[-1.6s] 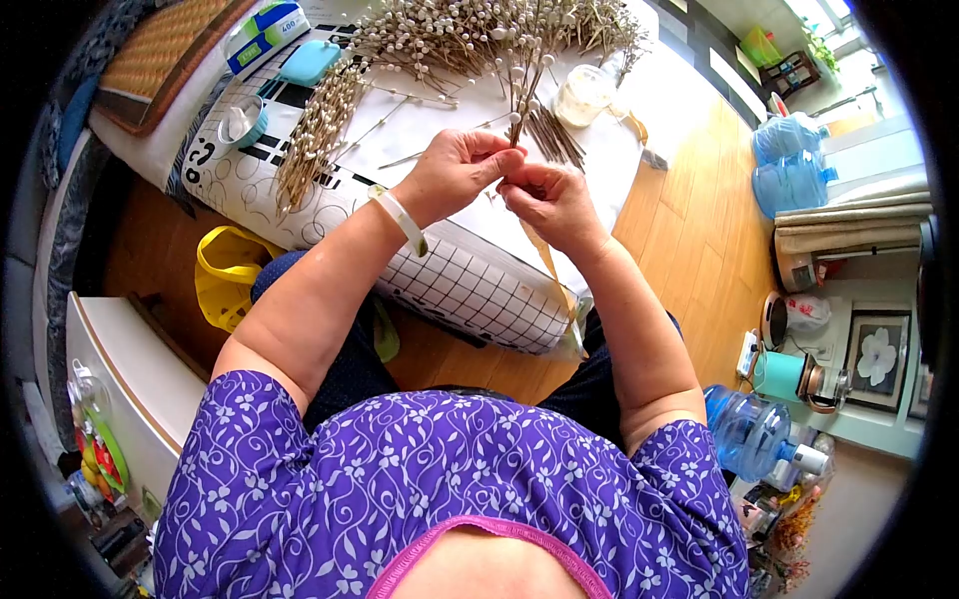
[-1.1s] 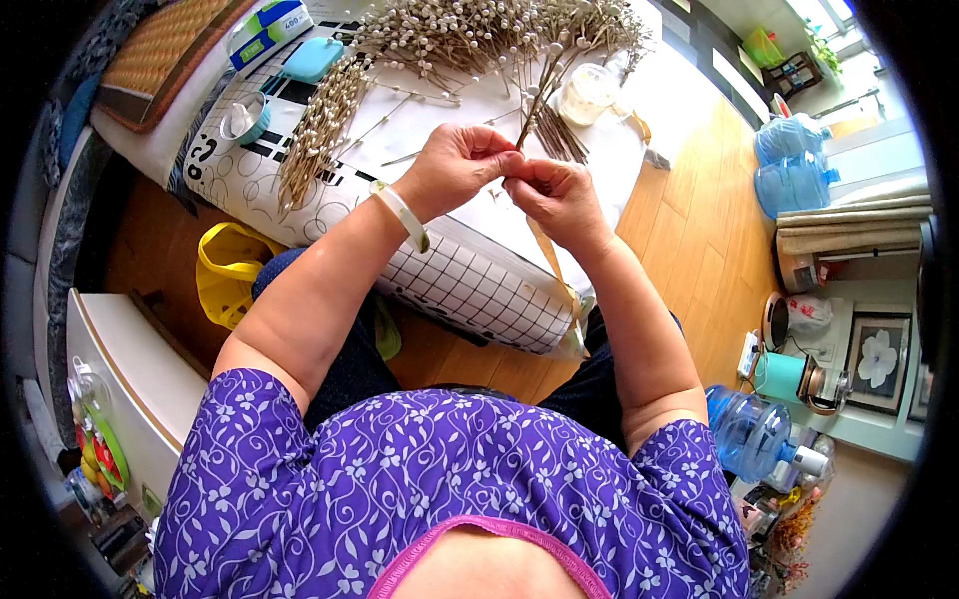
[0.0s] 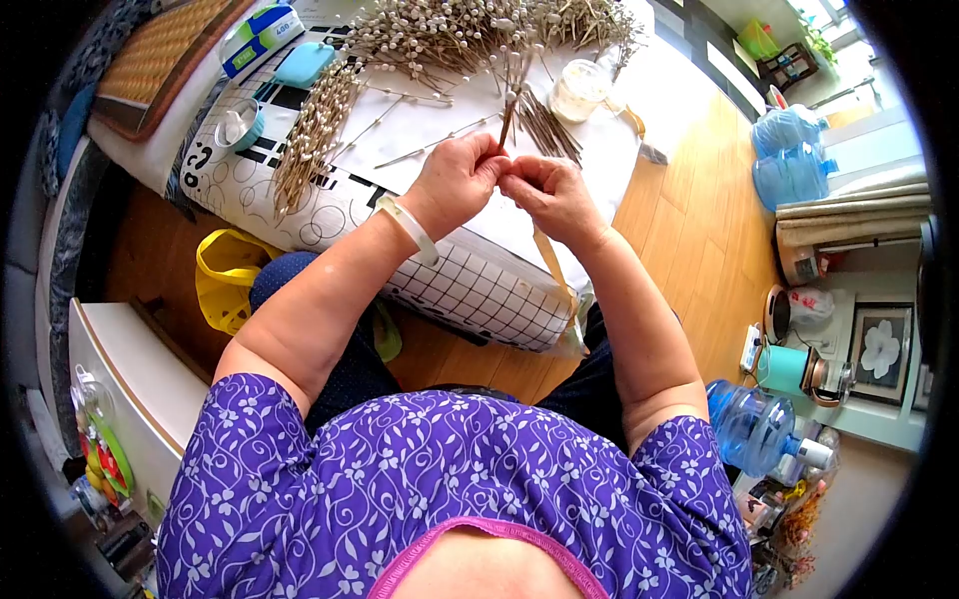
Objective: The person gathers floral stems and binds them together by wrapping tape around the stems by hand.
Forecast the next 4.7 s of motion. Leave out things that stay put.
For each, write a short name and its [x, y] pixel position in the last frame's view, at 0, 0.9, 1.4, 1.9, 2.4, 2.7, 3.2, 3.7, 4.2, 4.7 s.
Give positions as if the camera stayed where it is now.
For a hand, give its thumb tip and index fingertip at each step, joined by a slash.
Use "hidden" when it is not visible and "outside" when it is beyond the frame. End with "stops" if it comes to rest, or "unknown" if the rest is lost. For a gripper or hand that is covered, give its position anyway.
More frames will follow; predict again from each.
small taped bunch of white-bud stems: [511, 105] [516, 106] [479, 75] [441, 72] stops
strip of tan floral tape: [550, 261] [565, 240] hidden hidden hidden hidden hidden hidden hidden [603, 178]
thin wooden glue stick: [605, 102] [605, 102] [605, 103] [592, 101] [492, 139] [491, 140] [491, 137] [495, 133] [490, 140] [610, 97]
left hand: [506, 162]/[503, 165] [520, 174]/[520, 188] [503, 137]/[507, 148] [474, 110]/[475, 124] [475, 107]/[480, 120] [477, 109]/[482, 121] stops
right hand: [503, 182]/[505, 188] [516, 152]/[514, 160] [614, 107]/[621, 106] [606, 117]/[601, 109] [521, 163]/[521, 157] [516, 162]/[517, 159] [519, 161]/[517, 156] [524, 161]/[524, 157] [515, 164]/[515, 160] [622, 106]/[621, 106]

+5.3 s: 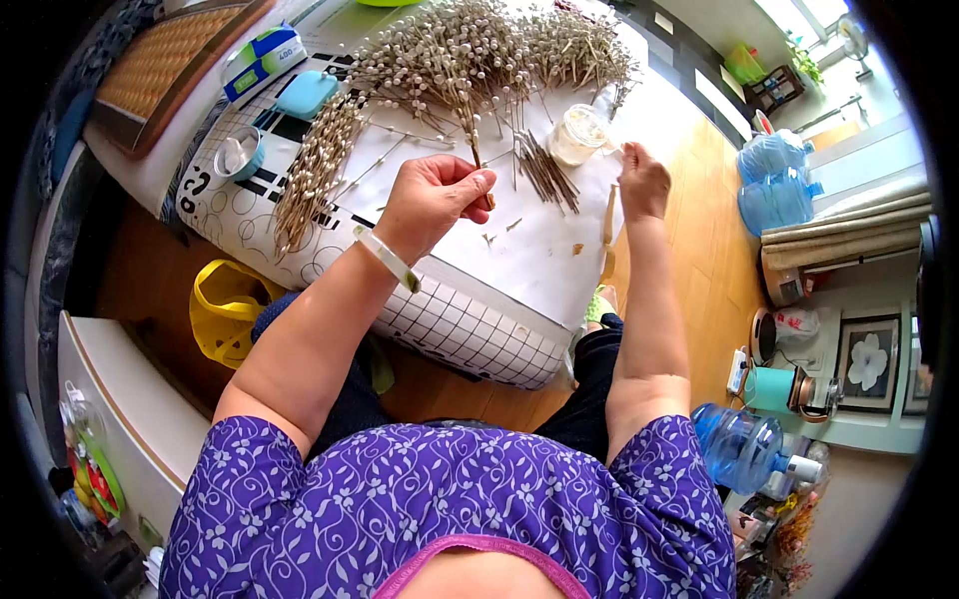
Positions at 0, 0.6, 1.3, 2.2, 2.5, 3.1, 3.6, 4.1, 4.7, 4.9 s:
small taped bunch of white-bud stems: [468, 127] [535, 155] [544, 146] [543, 141] [531, 129] [531, 120] [625, 37] hidden hidden hidden
strip of tan floral tape: [610, 217] [550, 242] hidden hidden [540, 229] [601, 180] [639, 150] [639, 194] [495, 274] [512, 269]
left hand: [492, 172]/[490, 184] [530, 221]/[530, 225] [529, 219]/[533, 229] [529, 202]/[539, 221] [519, 202]/[521, 219] [521, 201]/[520, 219] [531, 233]/[531, 246] [512, 216]/[516, 225] [453, 218]/[447, 219] [407, 184]/[399, 184]
right hand: [627, 145]/[627, 149] [522, 191]/[523, 199] [541, 161]/[529, 176] [541, 163]/[523, 179] [516, 179]/[515, 192] [518, 179]/[511, 190] [619, 57]/[615, 71] [661, 135]/[649, 149] [510, 246]/[504, 209] [517, 221]/[509, 210]

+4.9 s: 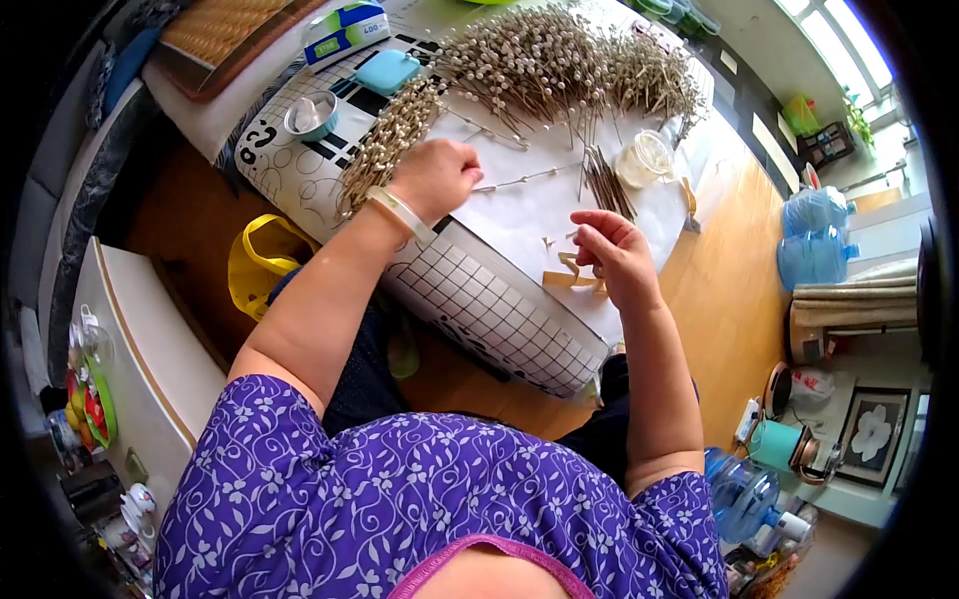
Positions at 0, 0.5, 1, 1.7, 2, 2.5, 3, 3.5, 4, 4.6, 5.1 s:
strip of tan floral tape: [569, 274] [580, 281] [550, 234] [566, 300] [585, 276] [545, 274] [542, 262] [598, 271] [592, 252] [605, 251] [606, 247]
few long thin stems with white buds: hidden hidden [551, 133] [531, 191] [535, 217] [513, 201] [494, 187] [555, 152] [609, 161] [627, 167] [627, 172]
left hand: [482, 175]/[473, 174] [477, 198]/[470, 194] [457, 204]/[453, 201] [490, 153]/[510, 135] [495, 192]/[516, 185] [446, 118]/[459, 120] [463, 170]/[462, 179] [520, 189]/[518, 201] [560, 206]/[557, 217] [583, 217]/[581, 227] [578, 219]/[575, 229]
right hand: [583, 229]/[575, 217] [595, 234]/[589, 235] [546, 137]/[545, 151] [547, 231]/[551, 261] [616, 219]/[606, 258] [495, 185]/[498, 178] [530, 194]/[529, 191] [586, 169]/[586, 160] [617, 171]/[612, 170] [629, 185]/[626, 183] [657, 178]/[645, 174]

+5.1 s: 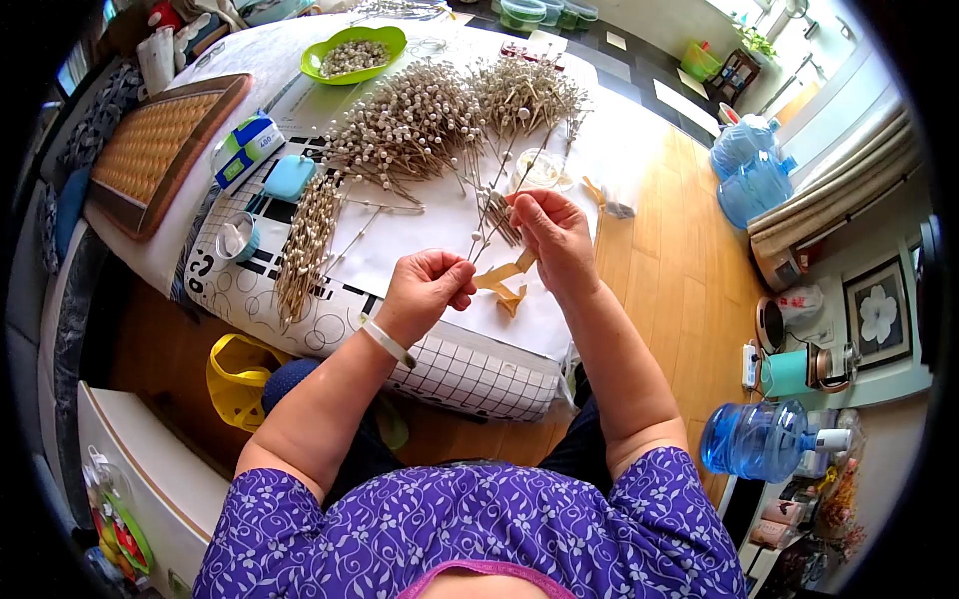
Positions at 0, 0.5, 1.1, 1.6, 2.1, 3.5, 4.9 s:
strip of tan floral tape: [499, 280] [501, 270] [502, 429] [548, 441] [463, 334] [492, 313] [503, 314]
few long thin stems with white buds: [498, 205] [511, 214] [444, 209] [471, 218] [430, 217] [491, 227] [514, 200]
left hand: [469, 264]/[472, 273] [476, 268]/[479, 278] [436, 250]/[440, 256] [456, 259]/[461, 266] [426, 259]/[435, 265] [469, 266]/[474, 278] [486, 262]/[488, 268]
right hand: [524, 201]/[514, 200] [530, 199]/[526, 199] [628, 530]/[631, 551] [660, 528]/[656, 529] [432, 206]/[430, 204] [530, 235]/[529, 226] [508, 218]/[497, 220]

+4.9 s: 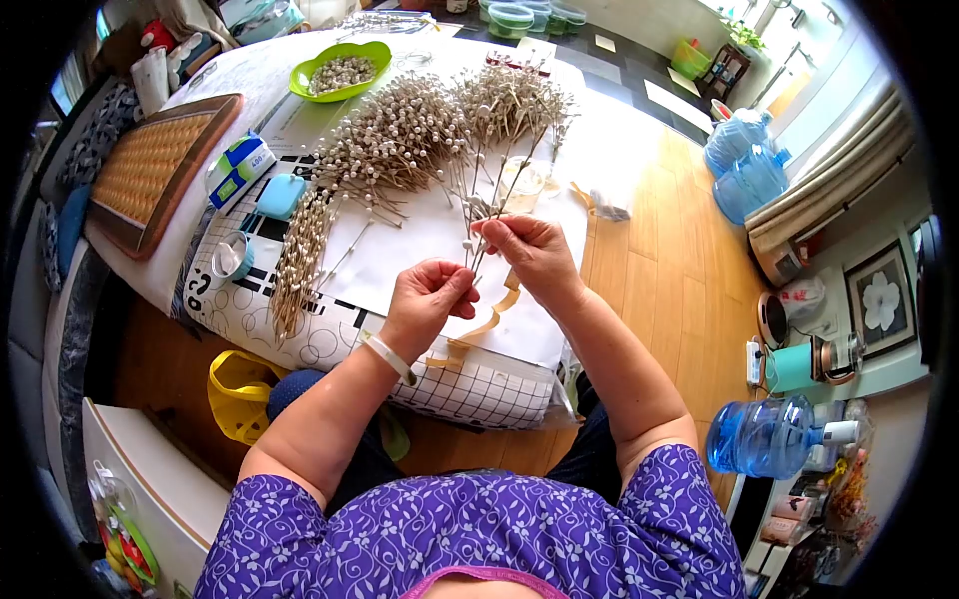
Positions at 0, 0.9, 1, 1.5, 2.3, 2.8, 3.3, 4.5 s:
strip of tan floral tape: [487, 323] [481, 330] [481, 329] [478, 328] [538, 299] [553, 282] [548, 292] [496, 310]
thin wooden glue stick: hidden hidden hidden hidden [555, 187] [552, 185] [542, 183] [448, 240]
few long thin stems with white buds: [493, 210] [495, 214] [497, 216] [493, 216] [455, 190] [444, 181] [444, 180] [427, 181]
left hand: [468, 272]/[471, 278] [472, 276]/[477, 284] [475, 279]/[479, 285] [473, 284]/[478, 282] [450, 262]/[453, 267] [444, 255]/[448, 260] [444, 248]/[447, 253] [433, 237]/[440, 240]
right hand: [487, 228]/[477, 230] [481, 238]/[472, 239] [483, 235]/[476, 241] [483, 227]/[475, 237] [573, 193]/[578, 195] [559, 189]/[563, 179] [563, 203]/[560, 195] [472, 250]/[475, 250]

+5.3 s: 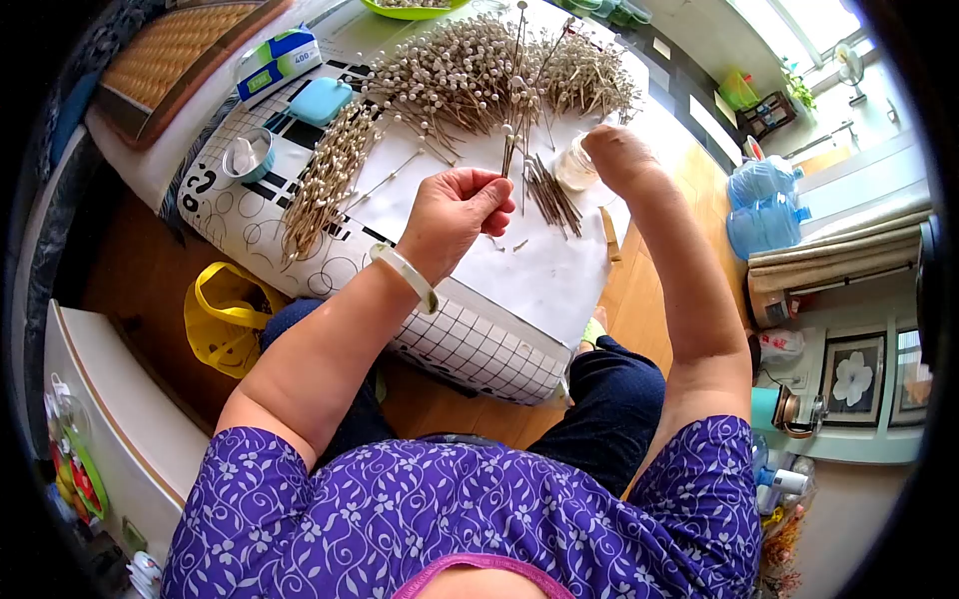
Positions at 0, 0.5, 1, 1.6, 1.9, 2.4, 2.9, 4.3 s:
strip of tan floral tape: [610, 235] hidden hidden hidden hidden hidden [616, 316] [564, 260]
thin wooden glue stick: [581, 141] [606, 184] [541, 203] [549, 200] [541, 200] [517, 206] hidden hidden
few long thin stems with white buds: [512, 120] [516, 126] [516, 131] [524, 134] [522, 132] [515, 126] [516, 121] [582, 170]
left hand: [508, 182]/[511, 190] [511, 188]/[513, 196] [513, 188]/[515, 195] [518, 192]/[518, 198] [518, 190]/[518, 196] [515, 184]/[516, 184] [514, 181]/[516, 181] [540, 220]/[548, 223]
right hand: [606, 154]/[602, 155] [625, 195]/[626, 197] [566, 214]/[566, 214] [573, 212]/[572, 213] [566, 215]/[565, 216] [529, 227]/[531, 226] [514, 223]/[520, 222] [562, 203]/[560, 204]

